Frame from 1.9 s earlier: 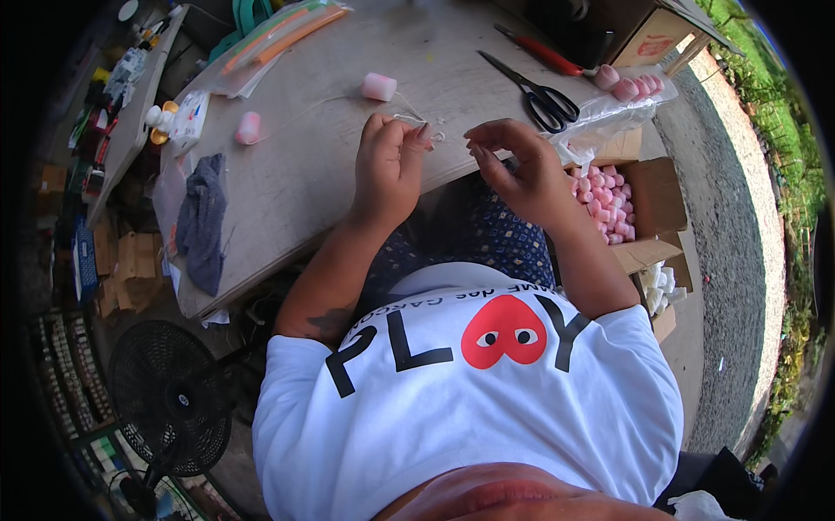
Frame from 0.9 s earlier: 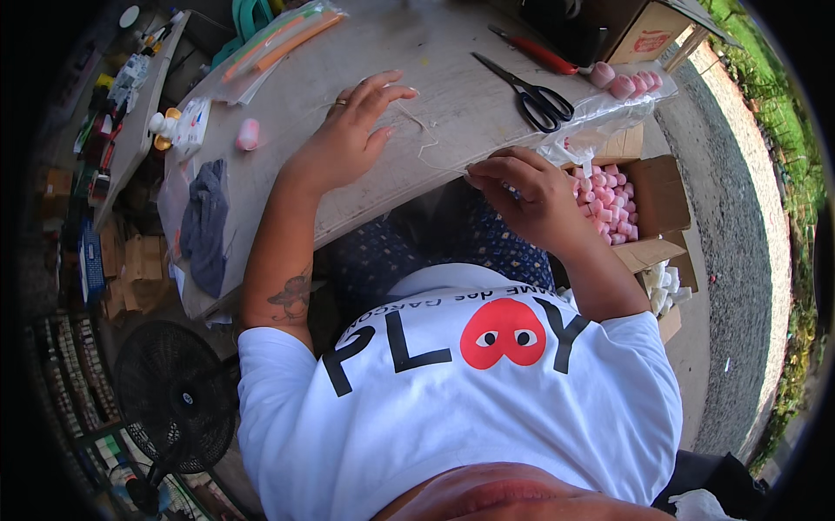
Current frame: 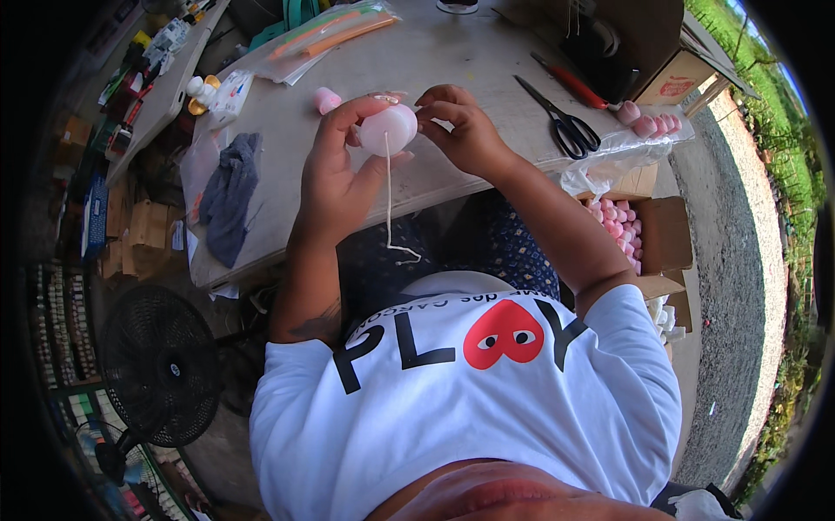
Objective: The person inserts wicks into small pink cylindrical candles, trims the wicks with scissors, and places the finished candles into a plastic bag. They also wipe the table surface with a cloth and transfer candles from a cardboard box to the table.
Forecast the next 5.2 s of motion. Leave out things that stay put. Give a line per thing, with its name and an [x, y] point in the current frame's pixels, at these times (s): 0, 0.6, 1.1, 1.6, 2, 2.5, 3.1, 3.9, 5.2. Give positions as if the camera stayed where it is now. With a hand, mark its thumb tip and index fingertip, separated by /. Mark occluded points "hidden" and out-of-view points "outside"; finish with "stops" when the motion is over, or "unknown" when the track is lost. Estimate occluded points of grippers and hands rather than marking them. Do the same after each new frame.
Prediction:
small pink candle: [388, 130] [395, 122] [420, 123] [445, 135] [455, 140] [470, 140] [466, 134] [477, 129] [466, 160]
black-handled scissors: [561, 121] [561, 121] [561, 121] [557, 111] [562, 118] [569, 130] [605, 128] [601, 139] [606, 168]
piece of white wick string: [389, 215] [352, 194] hidden hidden hidden hidden hidden hidden [497, 159]
left hand: [407, 155]/[386, 103] [417, 145]/[390, 93] [435, 148]/[417, 95] [460, 156]/[443, 118] [468, 156]/[457, 126] [479, 155]/[469, 126] [474, 144]/[462, 112] [480, 145]/[470, 111] [475, 182]/[448, 155]
right hand: [412, 131]/[410, 120] [447, 122]/[438, 105] [436, 130]/[434, 124] [567, 133]/[568, 124] [575, 137]/[583, 126] [560, 158]/[565, 131] [552, 153]/[591, 96] [527, 150]/[568, 88] [587, 180]/[599, 165]

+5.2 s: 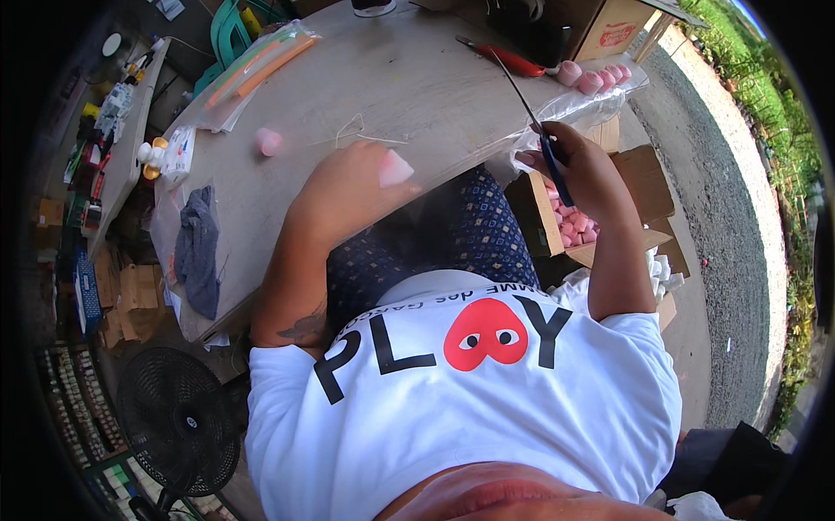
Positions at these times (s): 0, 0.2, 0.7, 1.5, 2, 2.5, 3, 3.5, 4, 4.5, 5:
small pink candle: [394, 169] [534, 185] hidden hidden hidden hidden hidden hidden hidden hidden hidden
black-handled scissors: [543, 138] [553, 139] [470, 83] stops
piece of white wick string: [386, 139] [386, 139] [386, 139] [386, 139] [386, 139] [386, 139] [386, 139] [386, 139] [386, 139] [386, 139] [372, 156]
left hand: [411, 188]/[380, 167] [548, 203]/[522, 182] [381, 167]/[385, 144] [341, 175]/[335, 153] [337, 176]/[331, 157] [337, 175]/[333, 157] [338, 175]/[335, 159] [339, 175]/[336, 159] [346, 176]/[341, 160] [363, 187]/[355, 179] [281, 150]/[285, 126]
right hand: [529, 155]/[540, 135] [542, 150]/[548, 114] [477, 100]/[480, 85] [597, 95]/[597, 85] [598, 80]/[609, 67] [599, 83]/[612, 70] [598, 83]/[621, 76] [596, 81]/[616, 72] [581, 94]/[589, 90] [545, 128]/[551, 120] [412, 180]/[402, 155]

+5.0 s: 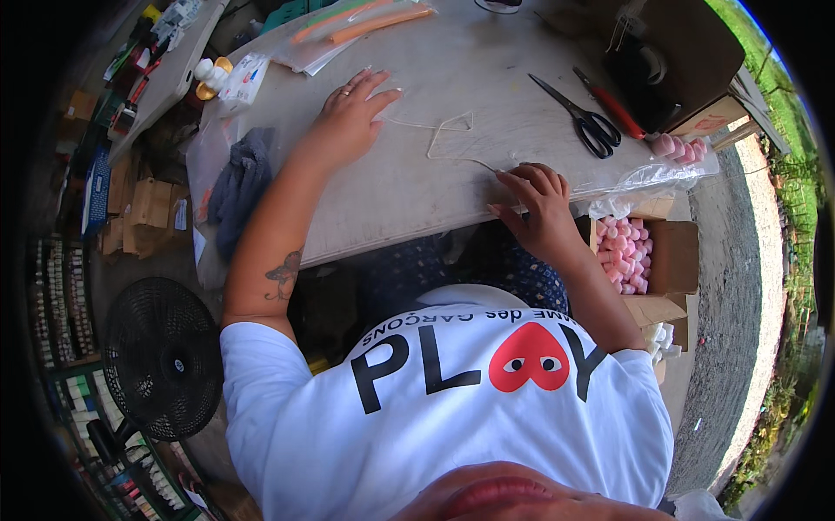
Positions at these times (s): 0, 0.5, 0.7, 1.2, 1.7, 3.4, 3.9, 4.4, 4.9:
small pink candle: [368, 119] [378, 134] [377, 140] [384, 181] [410, 208] hidden hidden hidden hidden
black-handled scissors: [581, 119] [587, 119] [597, 129] [499, 243] [509, 241] [573, 123] [568, 120] [586, 49] [578, 50]
blue-gray cloth: [241, 189] [241, 189] [241, 189] [241, 189] [241, 189] [249, 164] [246, 163] [246, 167] [363, 131]
piece of white wick string: [485, 165] [510, 150] [510, 150] [510, 150] [510, 150] hidden hidden hidden hidden
left hand: [376, 115]/[388, 91] [381, 99]/[385, 99] [362, 88]/[380, 92] [319, 122]/[417, 117] [352, 147]/[444, 141] [274, 182]/[244, 156] [260, 188]/[245, 163] [258, 188]/[243, 164] [371, 148]/[336, 112]
right hand: [507, 200]/[508, 172] [595, 134]/[602, 131] [603, 148]/[616, 152] [516, 280]/[496, 259] [499, 245]/[510, 241] unknown

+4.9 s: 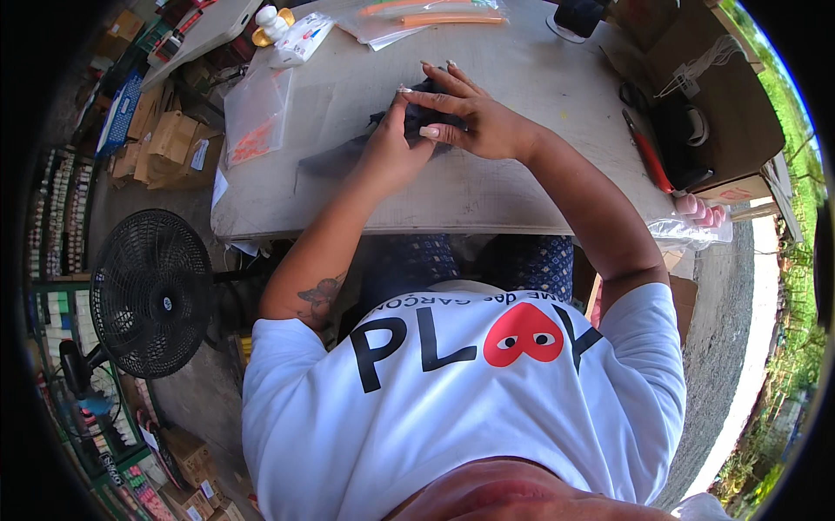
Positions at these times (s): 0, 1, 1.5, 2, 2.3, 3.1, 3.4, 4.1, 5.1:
blue-gray cloth: [420, 117] [383, 120] [395, 70] [480, 64] [548, 56] [565, 65] [544, 65] [463, 169] [615, 193]
white plastic bag with red print: [685, 234] [685, 234] [685, 234] [685, 234] [685, 234] [685, 234] [685, 234] [685, 234] [645, 255]
left hand: [420, 136]/[395, 92] [291, 145]/[290, 124] [390, 30]/outside [372, 34]/[387, 3] [375, 27]/[384, 1] [379, 40]/[380, 0] [427, 155]/[426, 101] [398, 200]/[394, 146] [609, 193]/[607, 157]
right hand: [423, 139]/[407, 96] [406, 147]/[401, 138] [327, 98]/[343, 73] [501, 58]/[485, 54] [522, 43]/[526, 39] [562, 44]/[553, 43] [520, 64]/[522, 56] [411, 190]/[403, 161] [608, 286]/[608, 276]

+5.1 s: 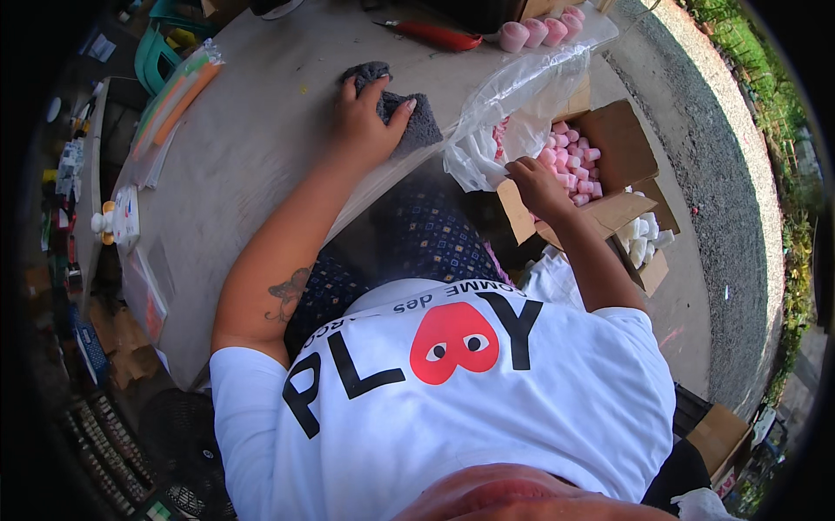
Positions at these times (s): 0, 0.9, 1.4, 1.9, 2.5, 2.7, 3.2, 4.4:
blue-gray cloth: [395, 109] [233, 178] [280, 111] [286, 118] [458, 76] [504, 89] [329, 60] [178, 234]
red utility knife: [433, 34] [433, 34] [417, 27] [378, 16] [335, 8] stops
white plastic bag with red print: [509, 128] [512, 127] [493, 124] [493, 124] [493, 124] [510, 132] [523, 118] [505, 136]
left hand: [411, 106]/[384, 76] [206, 159]/[196, 138] [270, 90]/[254, 67] [283, 112]/[264, 85] [445, 61]/[442, 37] [490, 70]/[496, 50] [318, 51]/[309, 40] [172, 235]/[157, 231]
right hand: [515, 179]/[507, 171] [525, 195]/[519, 187] [450, 41]/[440, 19] [337, 2]/outside [520, 182]/[545, 147] [540, 167]/[542, 147] [549, 162]/[544, 132] [567, 152]/[559, 123]

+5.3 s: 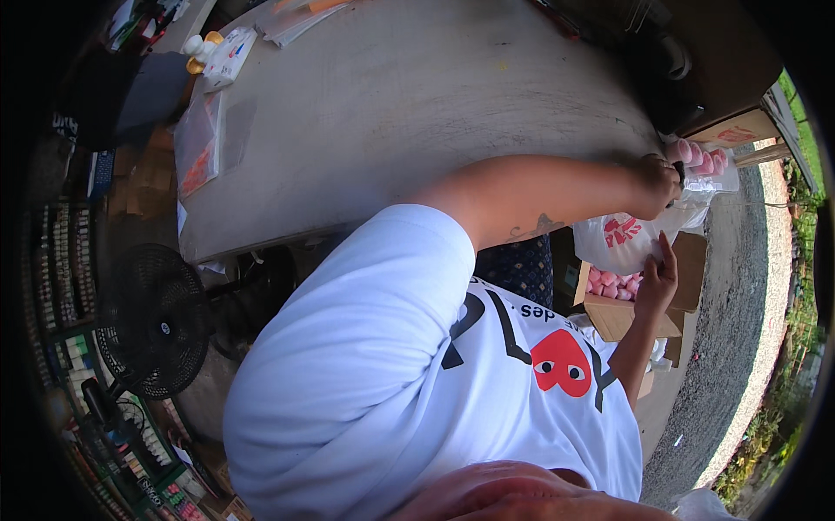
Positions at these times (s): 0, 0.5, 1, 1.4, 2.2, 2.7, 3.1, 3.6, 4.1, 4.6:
blue-gray cloth: [676, 180] [284, 99] [471, 89] [669, 165] [616, 151] [572, 91] [637, 143] [666, 155] [650, 167] [659, 166]
white plastic bag with red print: [624, 232] [625, 215] [632, 222] [627, 229] [633, 218] stops
left hand: [662, 205]/[675, 197] [272, 84]/[291, 68] [458, 124]/[476, 99] [662, 198]/[671, 192] [645, 115]/[622, 114] [580, 93]/[588, 72] [643, 145]/[649, 141] [663, 129]/[673, 160] [644, 137]/[656, 154] [642, 117]/[640, 98]
right hand: [647, 258]/[659, 235] [646, 249]/[655, 225] [650, 262]/[662, 238] [641, 265]/[655, 239] [658, 260]/[656, 261] [608, 248]/[618, 240] [673, 253]/[677, 256] [686, 150]/[667, 141] [647, 157]/[654, 153] [708, 191]/[719, 175]

